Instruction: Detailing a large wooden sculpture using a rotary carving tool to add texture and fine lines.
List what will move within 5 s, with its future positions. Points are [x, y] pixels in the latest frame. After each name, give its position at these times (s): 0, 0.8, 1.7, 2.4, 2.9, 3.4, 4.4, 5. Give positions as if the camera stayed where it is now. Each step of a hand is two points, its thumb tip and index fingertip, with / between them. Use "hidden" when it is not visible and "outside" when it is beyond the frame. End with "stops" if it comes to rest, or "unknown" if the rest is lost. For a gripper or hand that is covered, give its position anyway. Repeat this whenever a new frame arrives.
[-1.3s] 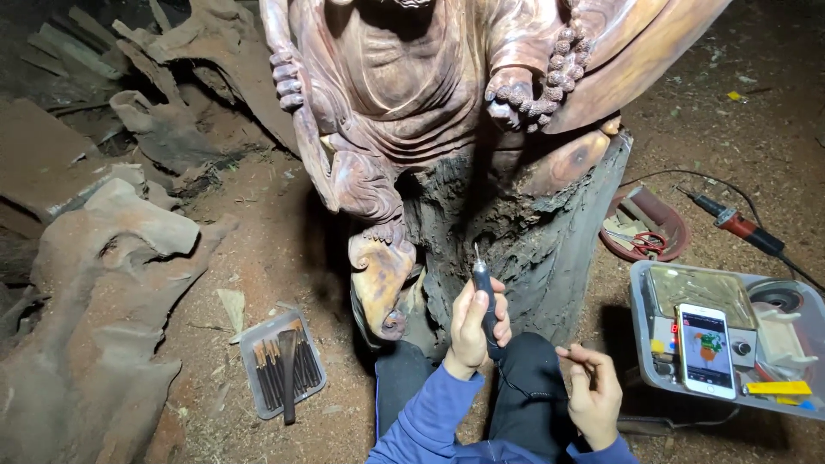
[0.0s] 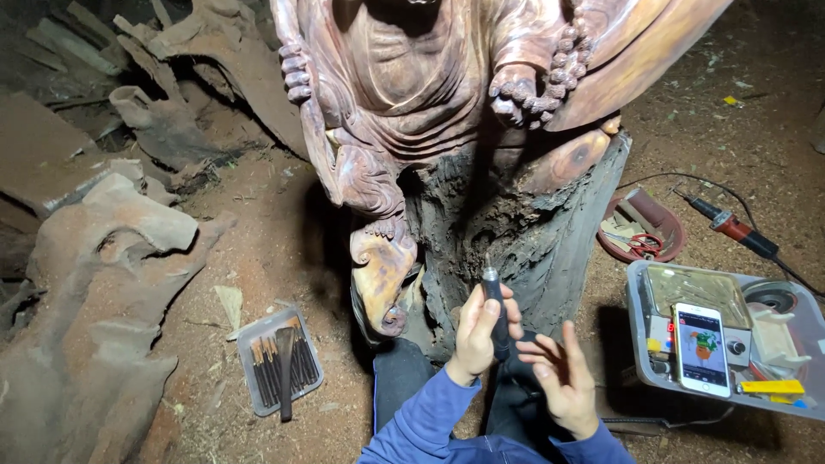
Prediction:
black rotary carving handpiece: [495, 313] [474, 241] [449, 202] [423, 185] [413, 186] [399, 167] [441, 222] [413, 233]
left hand: [496, 301]/[509, 296] [466, 237]/[478, 216] [439, 202]/[455, 203] [409, 185]/[421, 163] [407, 183]/[423, 179] [389, 167]/[400, 157] [421, 212]/[435, 193] [398, 220]/[411, 205]
right hand: [539, 367]/[566, 326] [475, 262]/[486, 219] [453, 225]/[450, 178] [437, 212]/[406, 170] [425, 210]/[407, 166] [411, 189]/[391, 150] [450, 245]/[429, 206] [421, 255]/[404, 214]

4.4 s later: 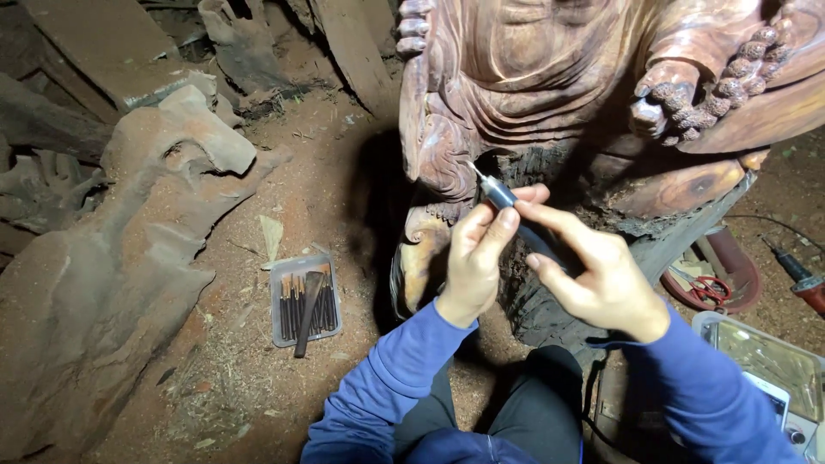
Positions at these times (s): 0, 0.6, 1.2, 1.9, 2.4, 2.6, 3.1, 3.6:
black rotary carving handpiece: [528, 227] [493, 230] [477, 212] [473, 207] [474, 209] [487, 211] [520, 310] [509, 319]
left hand: [511, 210]/[529, 191] [481, 213]/[497, 197] [466, 205]/[479, 189] [466, 192]/[477, 179] [466, 181]/[479, 184] [482, 189]/[490, 203] [523, 289]/[535, 283] [507, 303]/[520, 298]
right hand: [531, 255]/[521, 206] [495, 257]/[490, 208] [485, 239]/[471, 201] [481, 233]/[469, 188] [477, 236]/[469, 181] [484, 237]/[484, 182] [516, 344]/[534, 303] [766, 448]/[771, 440]

